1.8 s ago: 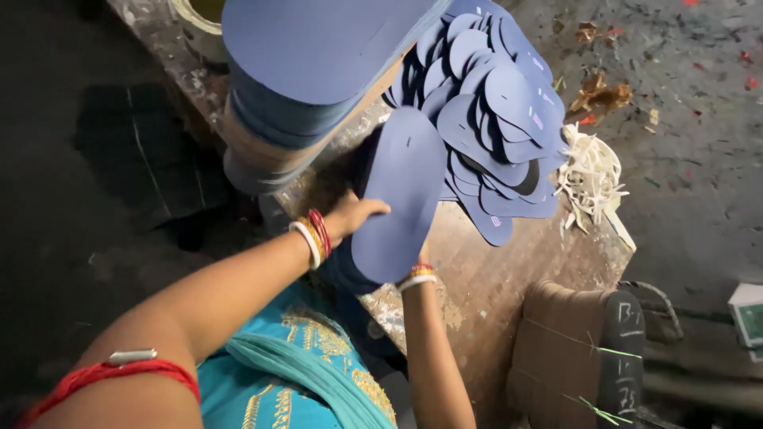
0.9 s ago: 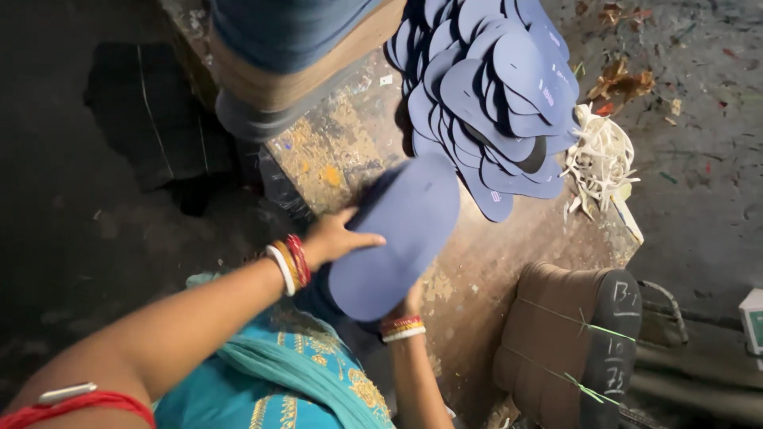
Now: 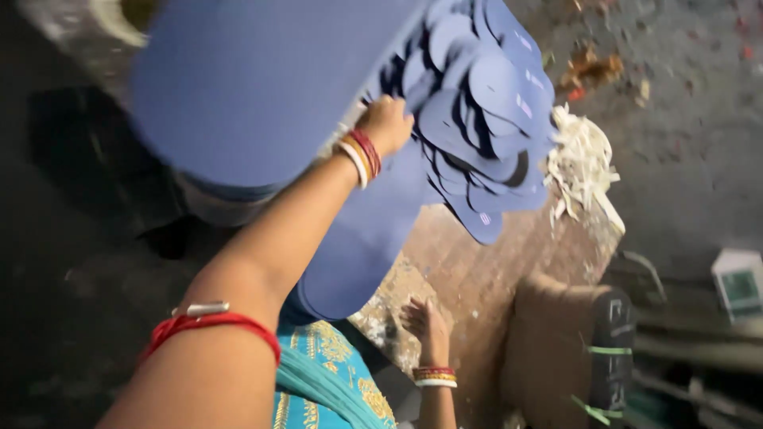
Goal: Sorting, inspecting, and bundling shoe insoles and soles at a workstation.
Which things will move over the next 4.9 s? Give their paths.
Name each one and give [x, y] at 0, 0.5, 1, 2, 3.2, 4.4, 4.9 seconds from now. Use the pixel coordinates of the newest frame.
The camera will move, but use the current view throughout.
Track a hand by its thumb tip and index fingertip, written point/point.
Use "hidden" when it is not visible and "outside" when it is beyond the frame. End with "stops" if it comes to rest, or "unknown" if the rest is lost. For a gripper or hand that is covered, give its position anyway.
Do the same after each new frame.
small blade: hidden hidden hidden [573, 382] [590, 420] [582, 391] [580, 391]
green tie string: [596, 411] [596, 411] [596, 411] [596, 411] [578, 394] [552, 382] [557, 384]
left hand: [410, 116]/[398, 112] [369, 103]/[367, 100] [369, 102]/[365, 101] [565, 374]/[564, 371] [576, 403]/[576, 398] [557, 379]/[555, 376] [565, 375]/[561, 377]
right hand: [430, 303]/[414, 300] [369, 233]/[405, 207] [412, 318]/[417, 305] [559, 392]/[564, 377] [600, 421]/[602, 419] [584, 399]/[587, 402] [584, 399]/[587, 402]

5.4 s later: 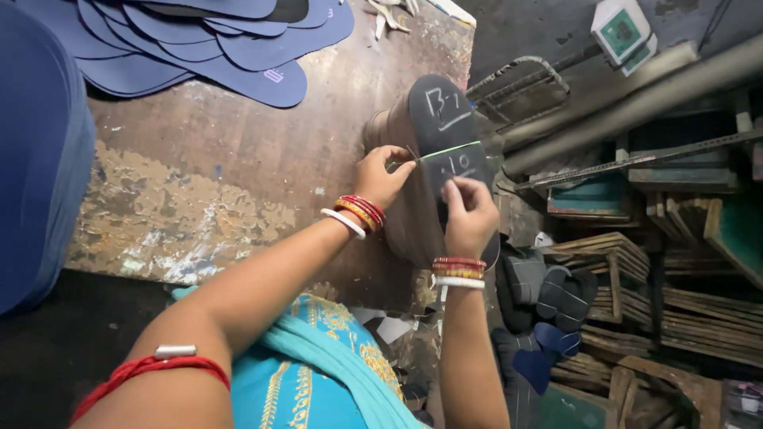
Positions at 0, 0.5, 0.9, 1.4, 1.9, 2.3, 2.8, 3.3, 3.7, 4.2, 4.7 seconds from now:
small blade: [448, 181] [439, 156] [436, 159] [428, 175] [408, 179] [407, 179] [386, 233] [383, 278] [381, 296] [357, 315] [312, 298]
green tie string: hidden hidden hidden [488, 218] [483, 226] [486, 228] [355, 232] [327, 247] [281, 281] outside hidden
green tie string: [444, 151] [442, 155] [446, 160] [434, 171] [429, 169] [430, 171] [350, 198] [328, 208] [268, 263] hidden hidden
left hand: [411, 163]/[405, 155] [416, 166]/[410, 163] [417, 176]/[408, 171] [401, 180]/[409, 184] [398, 177]/[401, 185] [401, 176]/[401, 185] [337, 202]/[339, 204] [259, 237]/[248, 246] [158, 353]/[134, 368] outside [13, 382]/outside
right hand: [450, 184]/[453, 181] [445, 162]/[446, 161] [441, 165]/[443, 165] [436, 181]/[440, 179] [413, 186]/[417, 184] [411, 183]/[415, 186] [392, 243]/[396, 240] [390, 280]/[391, 277] [386, 296]/[388, 292] [361, 312]/[362, 309] [324, 294]/[321, 290]

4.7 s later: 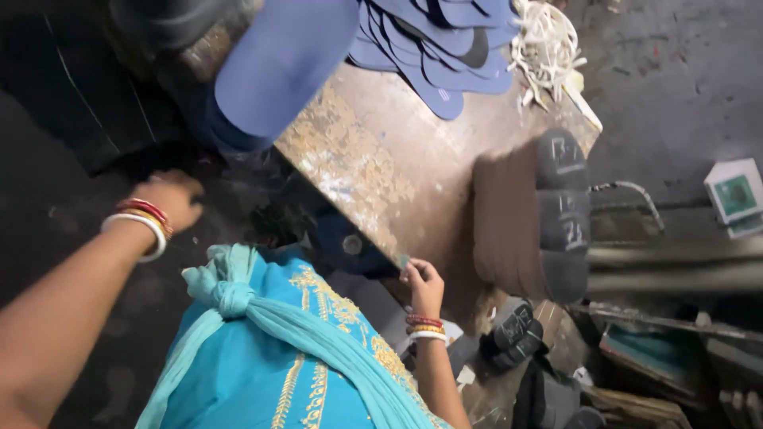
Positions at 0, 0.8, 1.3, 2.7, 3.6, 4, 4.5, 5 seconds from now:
neat stack of blue insoles: [284, 62] [294, 76] [295, 56] stops
stack of tan insoles: [522, 218] [522, 218] [522, 218] [518, 230] [408, 138] [410, 152] [426, 158] [423, 160]
small blade: [404, 261] [378, 87] stops
black insole with chalk markings: [563, 214] [563, 214] [563, 214] [550, 227] [416, 128] [419, 143] [444, 150] [441, 154]
left hand: [198, 208]/[196, 191] [203, 130]/[223, 144] [230, 226]/[233, 226] [449, 237]/[436, 229] [364, 102]/[372, 106] [358, 108]/[372, 122] [382, 109]/[400, 122] [375, 134]/[375, 139]
right hand: [410, 266]/[408, 263] [355, 104]/[339, 100] [395, 184]/[388, 175] [520, 241]/[504, 233] [453, 200]/[431, 194] [453, 197]/[427, 188] [448, 196]/[428, 181] [438, 189]/[423, 176]

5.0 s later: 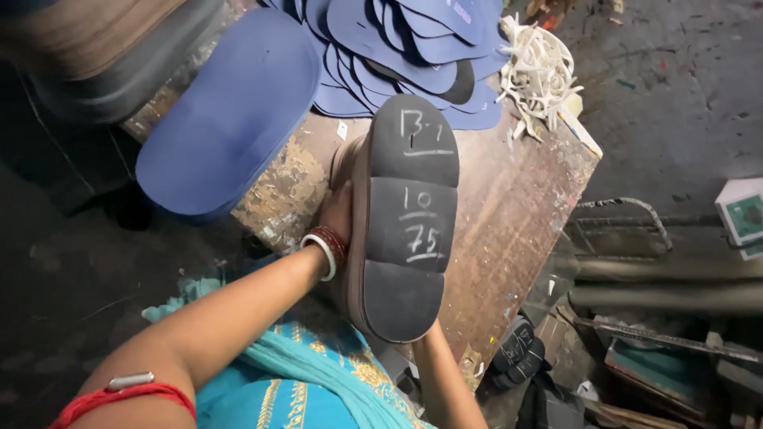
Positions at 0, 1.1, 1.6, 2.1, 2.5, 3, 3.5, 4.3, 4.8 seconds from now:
stack of tan insoles: [393, 220] [373, 238] [376, 244] [372, 246] [398, 260] [400, 256] [367, 244] [382, 242] [369, 248]
black insole with chalk markings: [409, 219] [416, 230] [423, 264] [414, 283] [479, 288] [517, 316] [517, 316] [493, 277] [508, 357]
tan insole: hidden hidden hidden hidden [409, 239] [415, 237] [427, 242] [455, 260] [455, 260]
plain black insole: hidden hidden hidden hidden hidden hidden [376, 199] [421, 247] [427, 265]
left hand: [349, 184]/[352, 185] [420, 159]/[406, 164] [403, 255]/[410, 230] [386, 244]/[399, 229] [382, 250]/[398, 229] [389, 248]/[391, 234] [389, 247]/[393, 237] [385, 241]/[387, 229] [387, 243]/[394, 227]
right hand: [417, 241]/[402, 225] [448, 242]/[448, 213] [477, 260]/[473, 230] [450, 270]/[463, 245] [506, 294]/[517, 279] [453, 260]/[473, 236] [467, 264]/[498, 235] [455, 303]/[476, 287] [448, 269]/[483, 243]

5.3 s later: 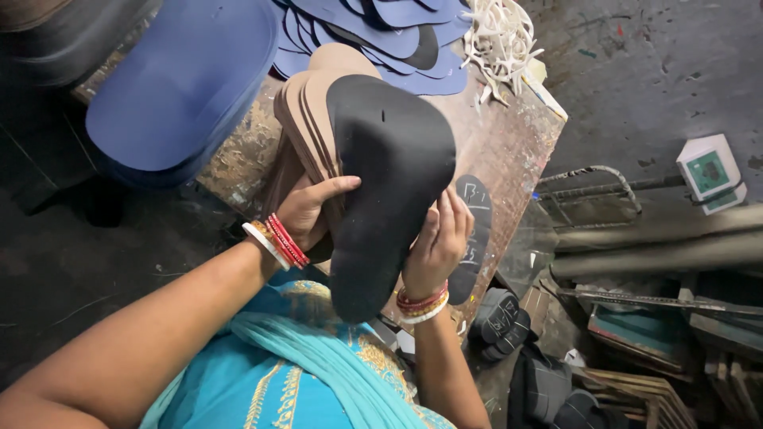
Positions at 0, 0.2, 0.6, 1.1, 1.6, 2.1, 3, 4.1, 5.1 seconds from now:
stack of tan insoles: [320, 161] [320, 158] [320, 163] [321, 166] [313, 160] [340, 168] [328, 158] [338, 164] [321, 167]
tan insole: [430, 214] [430, 214] [430, 214] [403, 254] [403, 247] [404, 237] hidden hidden hidden
plain black insole: [387, 197] [397, 201] [466, 237] [469, 230] [469, 230] [469, 230] hidden hidden hidden
plain black insole: hidden [341, 106] [370, 167] [374, 172] [378, 175] [485, 201] hidden hidden hidden
tan insole: hidden hidden hidden hidden hidden [362, 165] [424, 151] hidden hidden
tan insole: hidden hidden hidden hidden hidden hidden [343, 151] [455, 184] hidden
tan insole: hidden hidden hidden hidden hidden hidden hidden [364, 158] [415, 235]
left hand: [355, 184]/[366, 168] [353, 182]/[364, 166] [341, 180]/[354, 156] [338, 177]/[354, 164] [347, 186]/[350, 171] [341, 186]/[355, 166] [340, 179]/[349, 158] stops
right hand: [434, 211]/[443, 187] [433, 223]/[449, 197] [485, 248]/[506, 240] [401, 229]/[405, 203] [402, 198]/[415, 168] [522, 214]/[534, 194] [462, 193]/[475, 173] [481, 205]/[491, 187] [448, 197]/[451, 180]

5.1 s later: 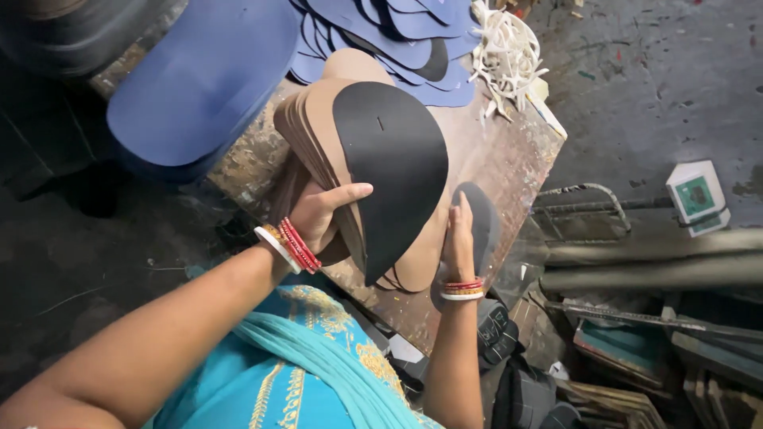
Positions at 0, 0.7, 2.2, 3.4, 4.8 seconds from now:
stack of tan insoles: [343, 173] [365, 180] [368, 185] [361, 181] [368, 176]
plain black insole: [391, 173] [476, 248] [459, 236] hidden hidden
plain black insole: hidden hidden [492, 241] [491, 269] [491, 269]
tan insole: hidden [385, 181] [435, 246] hidden hidden
tan insole: hidden hidden [388, 186] [471, 181] [406, 267]
left hand: [366, 189]/[375, 163] [362, 194]/[371, 170] [361, 198]/[372, 179] [361, 207]/[374, 184] [363, 194]/[370, 176]
right hand: [456, 208]/[459, 191] [492, 225]/[504, 215] [522, 243]/[531, 235] [498, 207]/[510, 196] [435, 188]/[457, 165]

